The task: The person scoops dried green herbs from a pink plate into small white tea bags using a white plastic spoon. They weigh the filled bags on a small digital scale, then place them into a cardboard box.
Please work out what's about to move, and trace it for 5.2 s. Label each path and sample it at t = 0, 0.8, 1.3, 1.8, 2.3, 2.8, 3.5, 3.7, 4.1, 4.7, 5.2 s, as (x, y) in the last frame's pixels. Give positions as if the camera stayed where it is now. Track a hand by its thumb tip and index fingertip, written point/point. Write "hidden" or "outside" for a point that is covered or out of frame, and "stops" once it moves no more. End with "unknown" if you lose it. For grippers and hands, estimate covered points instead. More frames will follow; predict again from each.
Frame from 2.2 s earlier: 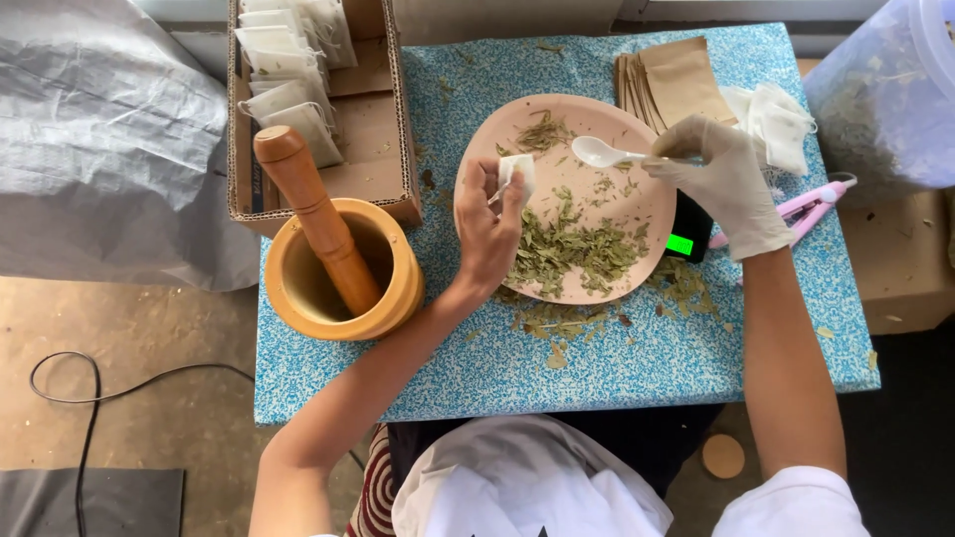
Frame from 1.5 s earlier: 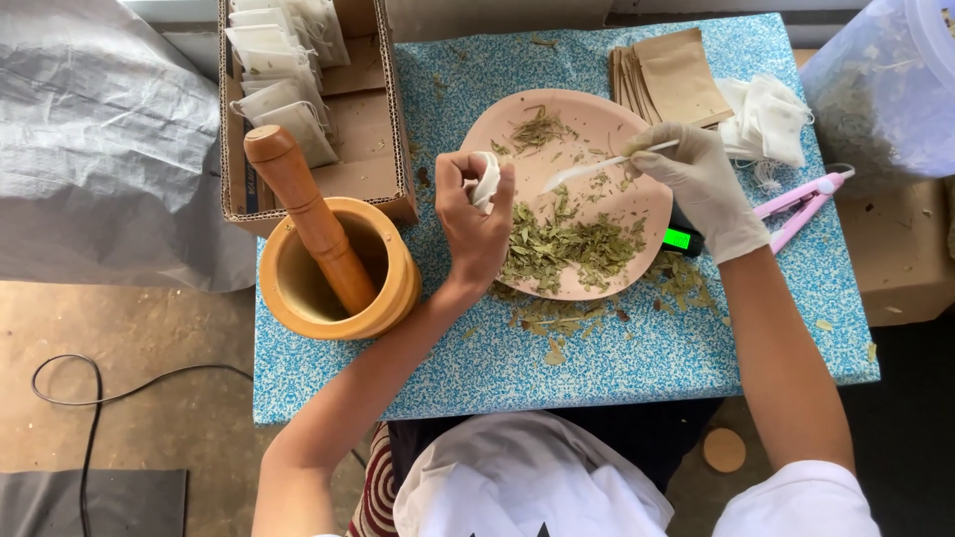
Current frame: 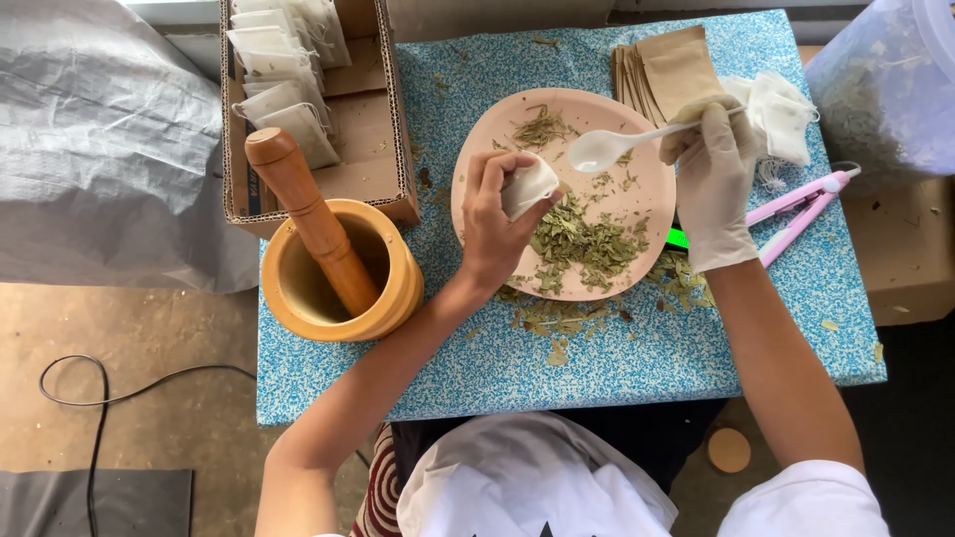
white plastic spoon: (639, 139) (631, 160) (628, 161) (627, 163) (626, 158) (617, 148) (605, 188) (578, 208) (575, 192) (600, 201) (603, 169)
small white tea bag: (528, 186) (546, 199) (549, 200) (553, 205) (558, 192) (519, 166) (521, 171) (523, 171) (517, 167) (517, 168) (526, 172)
left hand: (559, 193)/(530, 161) (553, 213)/(546, 173) (547, 215)/(548, 177) (545, 216)/(550, 179) (580, 218)/(553, 160) (532, 181)/(503, 138) (533, 185)/(509, 146) (534, 188)/(511, 146) (528, 183)/(502, 145) (531, 181)/(505, 142) (535, 188)/(511, 147)
right hand: (706, 107)/(686, 120) (693, 117)/(670, 134) (689, 119)/(668, 136) (688, 121)/(665, 140) (679, 122)/(657, 139) (655, 125)/(644, 124) (630, 153)/(614, 164) (602, 179)/(590, 189) (604, 171)/(590, 178) (617, 159)/(604, 175) (645, 128)/(625, 146)

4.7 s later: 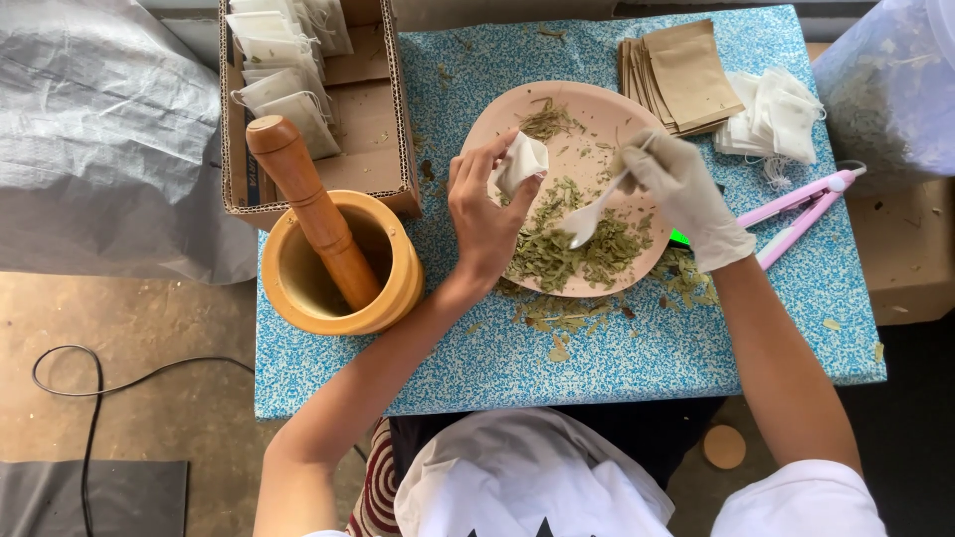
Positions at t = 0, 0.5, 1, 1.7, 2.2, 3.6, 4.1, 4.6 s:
white plastic spoon: (606, 195) (609, 164) (641, 147) (589, 170) (562, 188) (623, 162) (581, 191) (642, 139)
small white tea bag: (522, 161) (531, 165) (545, 180) (524, 160) (506, 154) (509, 155) (512, 155) (536, 176)
left hand: (537, 174)/(511, 134) (540, 182)/(517, 139) (557, 201)/(541, 154) (537, 173)/(506, 136) (525, 164)/(485, 131) (526, 162)/(488, 129) (528, 164)/(491, 133) (552, 192)/(529, 148)
right hand: (624, 153)/(610, 169) (653, 122)/(632, 140) (714, 118)/(679, 133) (627, 148)/(605, 159) (590, 170)/(575, 173) (667, 122)/(642, 140) (614, 154)/(597, 169) (712, 108)/(686, 121)

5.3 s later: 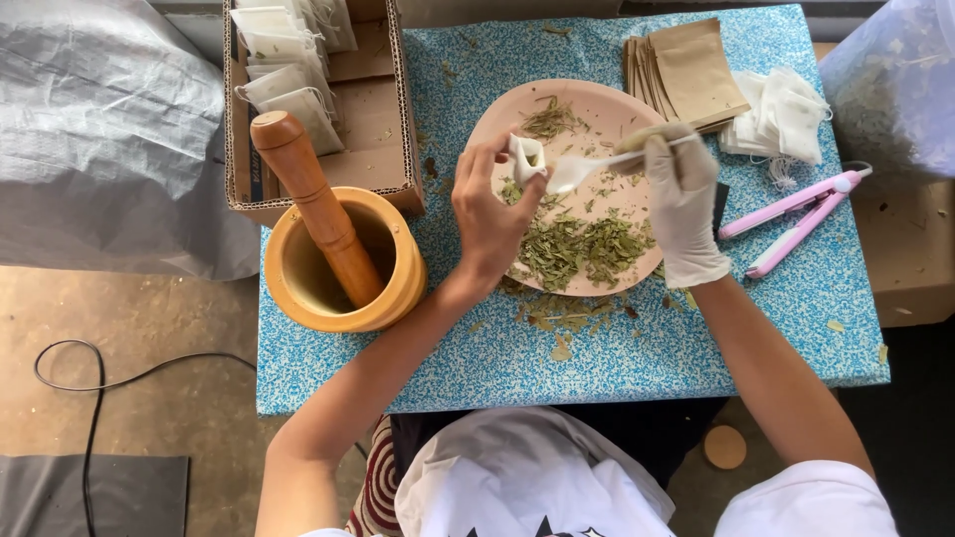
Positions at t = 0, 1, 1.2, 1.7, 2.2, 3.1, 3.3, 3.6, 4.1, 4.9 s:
white plastic spoon: (604, 161) (579, 160) (574, 192) (593, 194) (613, 167) (624, 145) (593, 176) (601, 176) (581, 194) (620, 165)
small white tea bag: (527, 160) (512, 151) (512, 152) (514, 152) (525, 158) (530, 164) (521, 157) (517, 156) (504, 171) (527, 188)
left hand: (543, 170)/(514, 134) (534, 161)/(497, 122) (534, 162)/(497, 124) (535, 162)/(499, 125) (541, 168)/(514, 132) (546, 177)/(520, 139) (539, 168)/(510, 132) (536, 165)/(504, 130) (537, 163)/(506, 131) (547, 192)/(529, 178)
right hand: (657, 136)/(631, 147) (609, 151)/(597, 151) (605, 164)/(589, 170) (620, 153)/(605, 166) (661, 125)/(644, 138) (664, 127)/(643, 138) (630, 143)/(616, 154) (637, 141)/(617, 154) (612, 160)/(595, 170) (695, 131)/(668, 141)

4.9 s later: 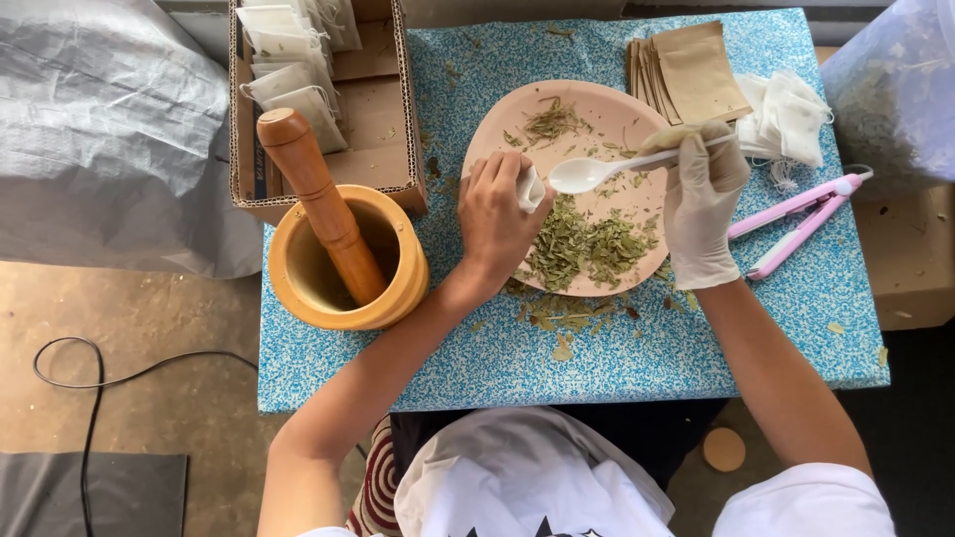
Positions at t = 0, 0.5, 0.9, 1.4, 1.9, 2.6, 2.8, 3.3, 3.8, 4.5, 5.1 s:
white plastic spoon: (622, 166) (616, 165) (633, 148) (605, 181) (591, 194) (628, 155) (612, 173) (623, 163) (612, 176) (595, 182) (622, 186)
small white tea bag: (530, 188) (551, 191) (540, 181) (528, 171) (536, 175) (539, 177) (538, 179) (540, 180) (551, 179) (522, 148) (524, 150)
left hand: (549, 193)/(532, 179) (576, 215)/(552, 162) (555, 190)/(545, 167) (549, 176)/(535, 149) (544, 190)/(533, 158) (550, 194)/(540, 162) (553, 194)/(538, 161) (560, 197)/(538, 160) (564, 205)/(546, 156) (534, 162)/(505, 131) (534, 163)/(506, 131)
right hand: (698, 132)/(670, 142) (667, 133)/(644, 147) (705, 122)/(683, 126) (644, 138)/(625, 149) (614, 158)/(601, 164) (689, 128)/(670, 135) (661, 162)/(641, 166) (670, 142)/(649, 153) (651, 163)/(629, 170) (620, 155)/(605, 159) (650, 148)/(633, 151)

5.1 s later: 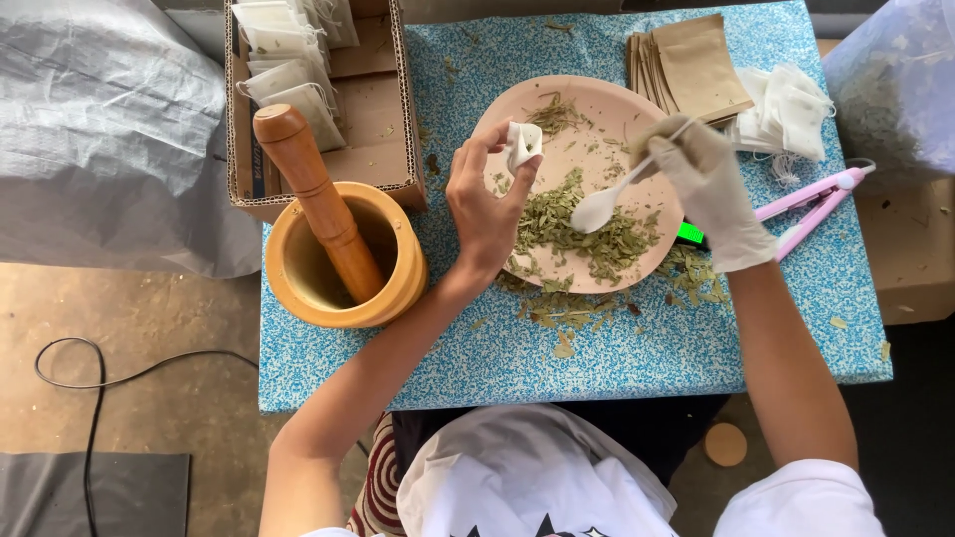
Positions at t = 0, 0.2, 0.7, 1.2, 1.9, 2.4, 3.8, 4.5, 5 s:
white plastic spoon: (624, 180) (689, 178) (650, 165) (607, 179) (645, 154) (589, 192) (638, 116) (633, 132) (637, 128)
small white tea bag: (524, 145) (525, 145) (527, 148) (527, 148) (527, 148) (531, 150) (543, 167) stops
left hand: (535, 158)/(506, 126) (535, 157)/(507, 126) (537, 160)/(508, 128) (538, 159)/(509, 130) (537, 161)/(511, 129) (540, 162)/(516, 131) (563, 179)/(538, 141) stops
right hand: (651, 142)/(634, 145) (720, 137)/(700, 141) (694, 139)/(678, 140) (638, 145)/(621, 151) (680, 110)/(668, 117) (609, 162)/(601, 165) (686, 71)/(671, 83) (687, 99)/(672, 110) (694, 99)/(674, 112)

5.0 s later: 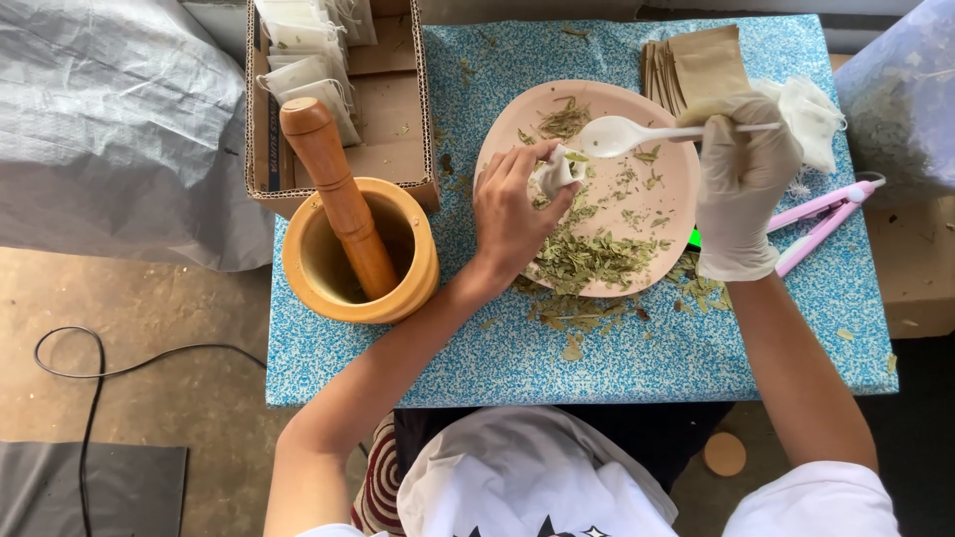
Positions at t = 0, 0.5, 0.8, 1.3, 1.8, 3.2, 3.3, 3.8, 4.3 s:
white plastic spoon: (657, 134) (641, 155) (640, 147) (610, 191) hidden hidden hidden hidden (564, 187)
small white tea bag: (558, 172) (555, 175) (555, 176) (560, 179) (597, 186) (593, 211) (595, 215) (602, 193) (686, 163)
left hand: (578, 184)/(555, 145) (580, 189)/(557, 145) (574, 191)/(559, 150) (550, 162)/(574, 143) (586, 185)/(595, 179) (597, 205)/(585, 205) (591, 201)/(590, 209) (603, 212)/(589, 210) (669, 186)/(658, 186)
right hand: (715, 107)/(694, 120) (681, 131)/(668, 132) (679, 117)/(659, 120) (635, 175)/(638, 158) (599, 192)/(613, 175) (612, 188)/(621, 183) (609, 191)/(620, 185) (618, 179)/(629, 171) (723, 145)/(742, 134)

